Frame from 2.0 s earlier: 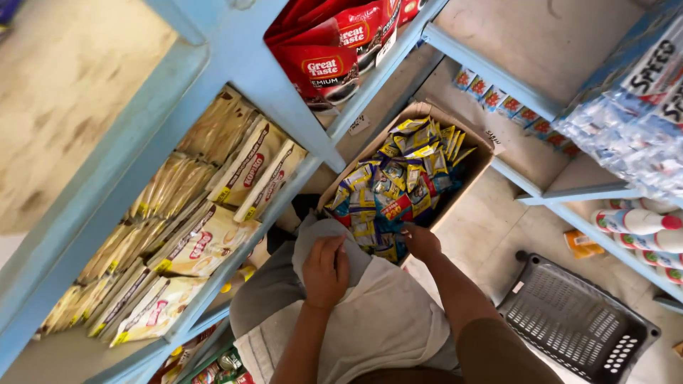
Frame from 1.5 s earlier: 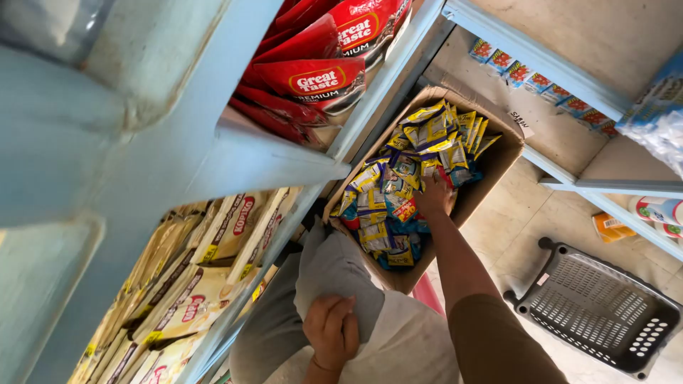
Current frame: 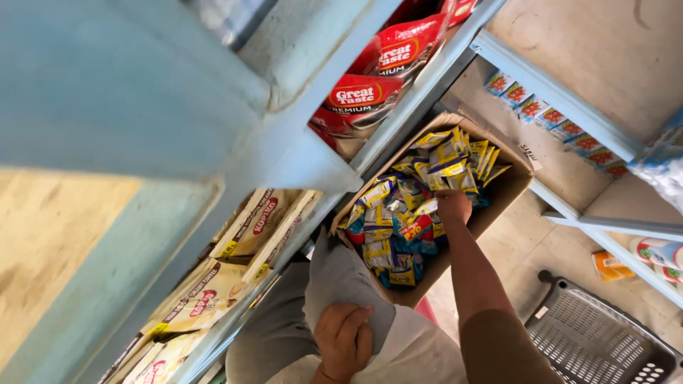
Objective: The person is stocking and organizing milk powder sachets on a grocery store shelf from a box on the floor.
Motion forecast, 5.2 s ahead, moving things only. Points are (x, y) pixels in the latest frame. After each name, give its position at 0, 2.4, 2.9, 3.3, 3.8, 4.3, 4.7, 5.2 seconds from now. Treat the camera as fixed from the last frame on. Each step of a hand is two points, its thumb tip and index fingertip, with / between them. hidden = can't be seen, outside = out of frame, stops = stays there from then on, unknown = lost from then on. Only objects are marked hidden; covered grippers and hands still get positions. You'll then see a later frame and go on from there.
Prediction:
yellow and blue Birch Tree twin sachet: (429, 206) hidden hidden outside outside (433, 325) (396, 249) (467, 317)
off-white striped towel: (400, 354) (400, 354) (400, 354) (400, 354) (400, 354) outside (323, 377) outside

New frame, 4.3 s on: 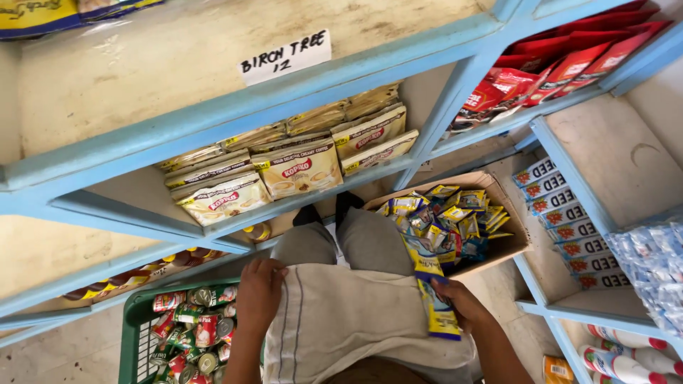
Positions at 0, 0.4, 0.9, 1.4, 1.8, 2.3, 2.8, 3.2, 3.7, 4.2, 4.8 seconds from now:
yellow and blue Birch Tree twin sachet: (435, 295) (430, 228) (458, 308) (462, 280) (359, 254) (284, 228) (280, 227) (288, 244) (292, 257) (308, 268) (340, 258)
off-white striped towel: (352, 320) (341, 294) (345, 293) (320, 303) stops
left hand: (285, 271)/(281, 269) (250, 260)/(243, 254) (385, 335)/(386, 307) (395, 338)/(409, 335) (324, 282)/(321, 273) (269, 263)/(262, 248) (261, 252)/(249, 238) (272, 262)/(264, 255) (288, 270)/(272, 250) (308, 279)/(301, 270) (326, 296)/(284, 234)
right hand: (431, 277)/(431, 288) (436, 228)/(435, 233) (481, 311)/(473, 311) (487, 280)/(479, 287) (372, 265)/(359, 259) (306, 248)/(302, 240) (305, 240)/(307, 231) (307, 248)/(317, 220) (315, 258)/(315, 248) (322, 273)/(323, 270) (366, 230)/(366, 226)

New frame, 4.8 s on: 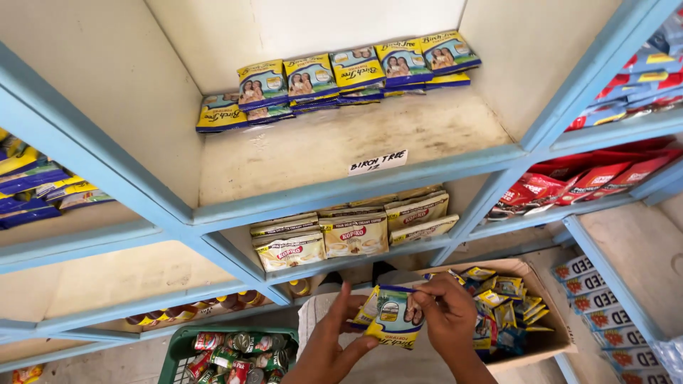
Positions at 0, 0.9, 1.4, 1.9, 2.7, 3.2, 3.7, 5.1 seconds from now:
yellow and blue Birch Tree twin sachet: (392, 317) (341, 226) (226, 34) (218, 78) (228, 97) (223, 104) (223, 101) hidden
left hand: (375, 348)/(349, 286) (313, 266)/(297, 252) (214, 73)/(197, 72) (233, 105)/(210, 84) (223, 112)/(223, 85) (252, 99)/(239, 76) (255, 90)/(244, 76) (464, 331)/(470, 324)
right hand: (417, 297)/(417, 293) (365, 256)/(395, 221) (257, 70)/(259, 64) (244, 102)/(248, 97) (254, 100)/(248, 94) (260, 96)/(256, 98) (263, 92)/(266, 84) (422, 352)/(422, 341)

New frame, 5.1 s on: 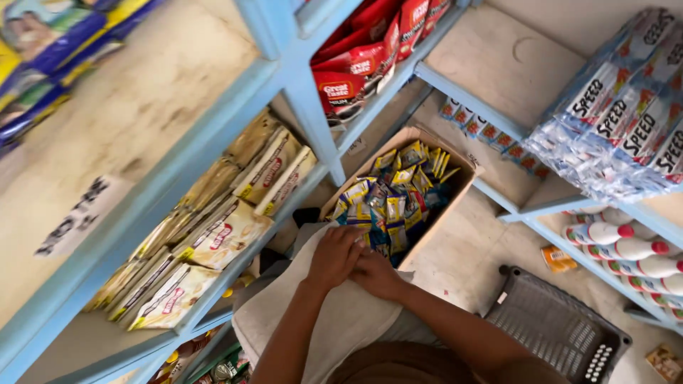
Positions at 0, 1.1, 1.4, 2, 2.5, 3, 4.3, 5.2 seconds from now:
yellow and blue Birch Tree twin sachet: hidden (403, 198) (408, 180) (343, 229) (305, 254) (301, 256) (308, 272) (171, 64)
left hand: (359, 243)/(362, 232) (349, 242)/(350, 238) (353, 239)/(353, 238) (330, 270)/(329, 263) (292, 278)/(284, 275) (286, 285)/(275, 273) (300, 301)/(287, 272) (151, 118)/(116, 49)
right hand: (348, 276)/(344, 266) (395, 204)/(395, 201) (418, 193)/(419, 189) (378, 212)/(361, 187) (325, 269)/(315, 255) (318, 265)/(313, 260) (325, 274)/(323, 213) (238, 105)/(232, 83)

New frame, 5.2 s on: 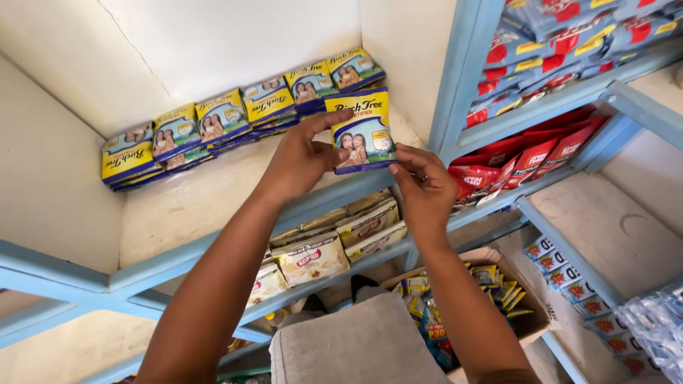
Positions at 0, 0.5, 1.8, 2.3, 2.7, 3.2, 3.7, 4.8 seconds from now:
yellow and blue Birch Tree twin sachet: (361, 131) (347, 74) (353, 55) (359, 67) stops
left hand: (347, 155)/(352, 115) (340, 89)/(333, 59) (360, 56)/(358, 46) (382, 89)/(402, 53) (400, 279)/(413, 270) (400, 301)/(406, 296) (395, 289)/(402, 284) (398, 292)/(404, 286)
right hand: (394, 167)/(399, 154) (373, 162)/(366, 154) (339, 133)/(350, 93) (353, 89)/(359, 65) (431, 265)/(428, 255) (437, 341)/(438, 340) (435, 313)/(441, 313) (449, 298)/(447, 295)

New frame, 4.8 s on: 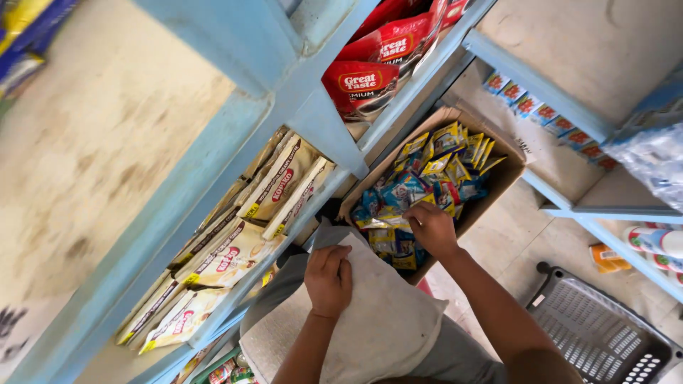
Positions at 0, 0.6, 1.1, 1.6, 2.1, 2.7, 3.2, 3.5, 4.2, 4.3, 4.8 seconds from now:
yellow and blue Birch Tree twin sachet: (403, 214) (382, 266) (347, 326) (315, 349) (281, 350) (304, 324) (233, 337) (240, 335) (268, 351) (266, 351) (261, 376)
left hand: (344, 259)/(349, 249) (347, 269)/(348, 265) (323, 335)/(311, 334) (256, 330)/(250, 304) (290, 381)/(273, 346) outside/(314, 357) (236, 368)/(236, 348) (252, 364)/(254, 345) (255, 381)/(237, 366) (253, 383)/(235, 372) outside
right hand: (410, 219)/(406, 218) (411, 281)/(419, 263) (358, 292)/(350, 279) (329, 349)/(323, 332) (294, 341)/(293, 331) (317, 280)/(308, 272) (297, 352)/(290, 335) (293, 366)/(291, 353) (304, 348)/(308, 329) (304, 344)/(297, 335) (298, 359)/(281, 362)

